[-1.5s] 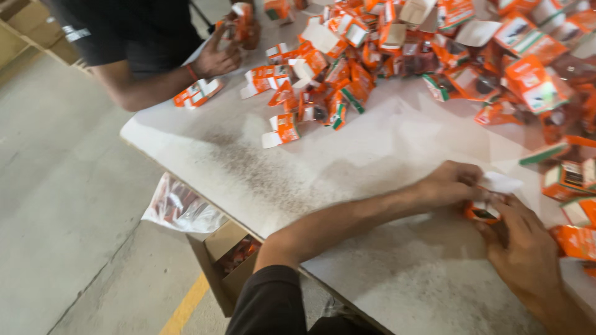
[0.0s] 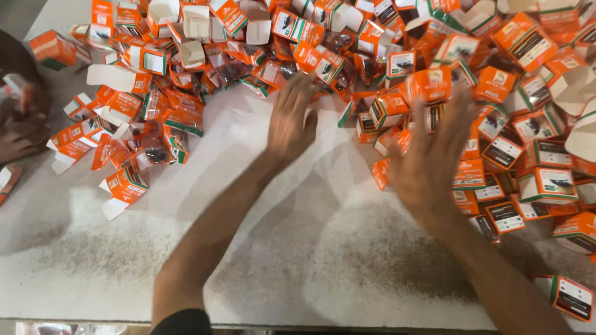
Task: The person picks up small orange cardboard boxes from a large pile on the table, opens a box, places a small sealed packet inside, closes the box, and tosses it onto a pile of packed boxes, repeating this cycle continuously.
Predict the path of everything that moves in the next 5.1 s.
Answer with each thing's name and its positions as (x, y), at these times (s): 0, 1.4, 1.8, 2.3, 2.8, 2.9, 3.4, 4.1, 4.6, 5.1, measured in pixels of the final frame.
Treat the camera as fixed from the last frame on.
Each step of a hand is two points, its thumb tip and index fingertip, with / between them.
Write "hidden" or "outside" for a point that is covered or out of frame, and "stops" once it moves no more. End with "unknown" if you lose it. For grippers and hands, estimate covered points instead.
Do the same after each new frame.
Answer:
small orange cardboard box: (428, 86) (406, 95) stops
small orange cardboard box: hidden (324, 177) (322, 182) (327, 185) (319, 180) (318, 181) (315, 182) (321, 182) (325, 185) (372, 173)
orange sealed plastic packet: hidden (287, 146) (278, 161) (324, 184) (319, 181) (317, 182) (314, 182) hidden hidden hidden
left hand: (310, 107)/(313, 81) (284, 163)/(286, 152) (282, 172)/(281, 150) (328, 200)/(329, 177) (320, 178)/(312, 160) (320, 177)/(315, 164) (303, 179)/(316, 171) (320, 195)/(319, 177) (311, 203)/(316, 192) (385, 224)/(377, 148)
right hand: (382, 144)/(400, 115) (332, 193)/(341, 163) (330, 194)/(334, 168) (345, 197)/(329, 162) (330, 199)/(331, 164) (329, 201)/(331, 164) (334, 201)/(320, 174) (332, 198)/(335, 174) (326, 199)/(328, 169) (443, 282)/(502, 249)

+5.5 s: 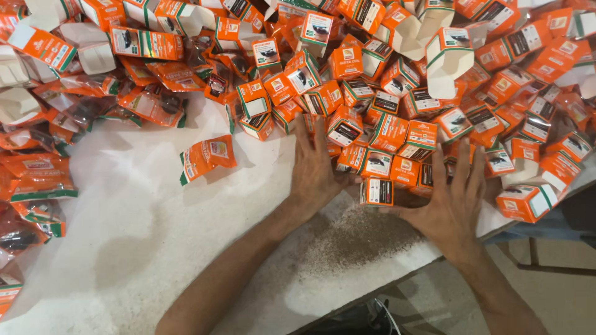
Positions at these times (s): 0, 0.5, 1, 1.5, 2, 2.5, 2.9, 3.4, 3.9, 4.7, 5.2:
orange sealed plastic packet: (208, 157) (208, 157) (208, 157) (208, 157) (199, 155) (234, 191) (235, 192) (231, 190) hidden hidden hidden
small orange cardboard box: hidden hidden hidden (275, 184) (260, 180) (245, 191) (238, 188) (234, 187) (241, 186) (247, 193) (339, 67)
small orange cardboard box: hidden hidden hidden (58, 154) (58, 154) (58, 154) (58, 154) (58, 154) (58, 154) (58, 154) (81, 158)
small orange cardboard box: (377, 193) (382, 181) stops
left hand: (361, 183)/(317, 118) (322, 158)/(305, 115) (118, 56)/(109, 26) (264, 171)/(261, 152) (212, 170)/(204, 152) (238, 200)/(231, 182) (233, 185)/(215, 171) (232, 182)/(233, 170) (238, 183)/(241, 172) (248, 208)/(241, 196) (111, 159)/(113, 141)
right hand: (384, 211)/(438, 147) (391, 204)/(438, 155) (284, 252)/(264, 216) (278, 203)/(278, 161) (270, 200)/(264, 169) (258, 202)/(239, 176) (253, 206)/(240, 178) (249, 212)/(233, 178) (253, 203)/(247, 183) (259, 201)/(244, 181) (249, 182)/(257, 139)

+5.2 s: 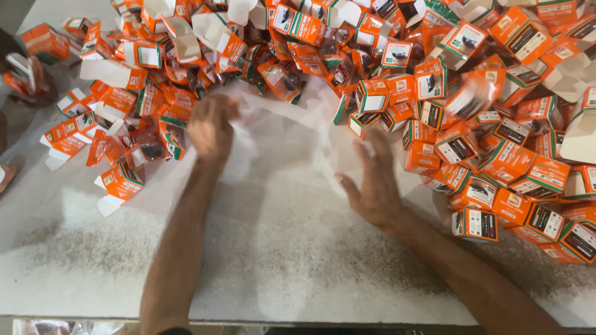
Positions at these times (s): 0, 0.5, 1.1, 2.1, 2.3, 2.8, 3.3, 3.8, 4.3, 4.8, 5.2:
small orange cardboard box: (473, 95) (442, 113) (442, 113) (442, 113) (442, 113) (442, 113) (442, 113) (442, 113) (442, 113) hidden hidden
small orange cardboard box: (222, 107) (323, 164) (333, 175) (324, 172) (322, 170) (323, 170) (326, 175) (332, 182) (385, 127) (443, 111) (443, 111)
orange sealed plastic packet: (281, 81) (281, 75) (319, 173) (323, 174) (323, 174) (322, 173) hidden hidden hidden hidden hidden
small orange cardboard box: hidden (226, 167) (226, 167) (226, 167) (226, 167) (226, 167) (226, 167) (226, 167) (230, 163) (329, 164) (326, 166)
left hand: (228, 115)/(236, 101) (290, 96)/(306, 80) (310, 188)/(316, 172) (322, 172)/(314, 154) (319, 165)/(313, 157) (308, 161)/(317, 162) (318, 167)/(325, 153) (326, 184)/(328, 174) (265, 176)/(245, 150) (279, 130)/(291, 106) (281, 114)/(276, 97)
right hand: (336, 175)/(363, 139) (332, 184)/(339, 149) (330, 192)/(334, 161) (327, 193)/(333, 160) (327, 191)/(336, 156) (330, 192)/(327, 166) (331, 191)/(335, 169) (334, 191)/(333, 174) (370, 152)/(381, 140) (325, 185)/(332, 154) (325, 187)/(337, 156)

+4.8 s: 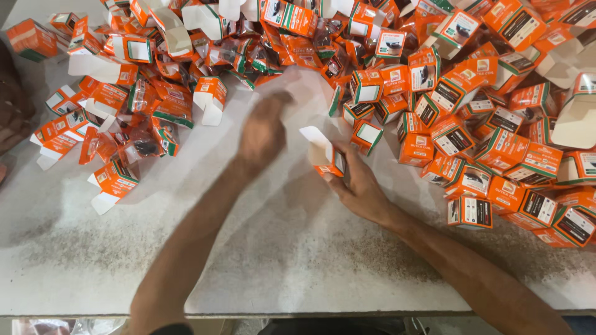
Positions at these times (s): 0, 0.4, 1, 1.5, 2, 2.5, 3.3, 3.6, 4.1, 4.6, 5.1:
small orange cardboard box: (326, 156) (323, 158) (320, 172) (319, 163) (315, 170) (315, 171) (319, 175) (319, 171) (318, 173) (320, 170) (458, 48)
orange sealed plastic packet: hidden (282, 93) (290, 167) (319, 166) (316, 173) (318, 173) hidden hidden hidden hidden hidden
left hand: (275, 123)/(286, 98) (276, 107)/(271, 90) (297, 171)/(287, 169) (317, 184)/(324, 162) (314, 188)/(300, 146) (313, 166)/(312, 162) (311, 173)/(313, 158) (313, 182)/(315, 167) (309, 192)/(316, 180) (314, 189)/(315, 184) (342, 96)/(342, 73)
right hand: (322, 178)/(328, 146) (322, 180)/(334, 148) (318, 192)/(328, 162) (320, 190)/(325, 166) (317, 193)/(323, 164) (317, 192)/(328, 159) (319, 189)/(326, 166) (321, 187)/(331, 163) (326, 190)/(323, 167) (332, 194)/(321, 178) (355, 162)/(353, 140)

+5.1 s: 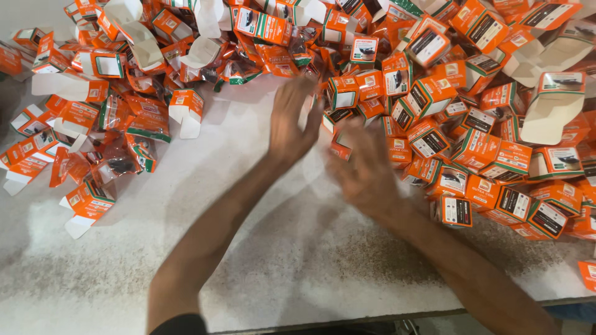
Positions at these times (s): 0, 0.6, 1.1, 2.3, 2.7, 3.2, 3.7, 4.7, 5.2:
small orange cardboard box: hidden hidden (305, 165) (304, 176) stops
orange sealed plastic packet: hidden hidden (230, 66) (304, 178) stops
small orange cardboard box: hidden (275, 32) (278, 125) stops
left hand: (320, 102)/(317, 81) (312, 79)/(301, 76) (244, 90)/(251, 60) (303, 177)/(302, 169) (301, 169)/(295, 169) (300, 167)/(295, 165) (302, 167)/(297, 164) (304, 174)/(299, 168) (305, 173)/(299, 167)
right hand: (336, 168)/(333, 147) (317, 184)/(333, 138) (315, 184)/(318, 145) (312, 199)/(311, 166) (310, 198)/(309, 164) (311, 194)/(309, 162) (311, 193)/(310, 160) (313, 198)/(310, 163) (312, 198)/(310, 161)

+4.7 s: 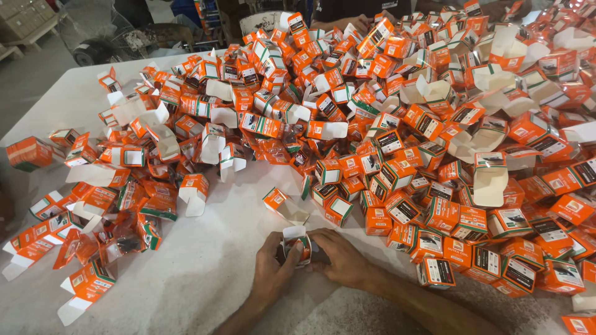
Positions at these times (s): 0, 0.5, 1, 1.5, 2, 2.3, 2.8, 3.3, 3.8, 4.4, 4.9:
small orange cardboard box: (297, 248) (297, 246) (297, 247) (298, 247) (297, 247) (298, 246) (298, 247) (301, 245) (306, 253) (383, 155) hidden
small orange cardboard box: (277, 201) (277, 201) (277, 201) (277, 201) (277, 201) (277, 201) (277, 201) (277, 201) (277, 201) (279, 205) (306, 232)
left hand: (300, 246)/(295, 241) (300, 245)/(294, 240) (300, 245)/(294, 240) (300, 245)/(294, 240) (300, 245)/(294, 240) (300, 245)/(293, 240) (287, 244)/(296, 236) (296, 247)/(299, 231) (303, 263)/(303, 252) (274, 221)/(287, 192) (239, 233)/(222, 206)
right hand: (309, 270)/(304, 236) (308, 271)/(304, 234) (310, 269)/(303, 234) (311, 270)/(304, 236) (312, 270)/(304, 236) (310, 270)/(304, 235) (311, 264)/(299, 242) (309, 264)/(311, 249) (309, 266)/(314, 242) (337, 215)/(364, 182) (306, 251)/(310, 224)

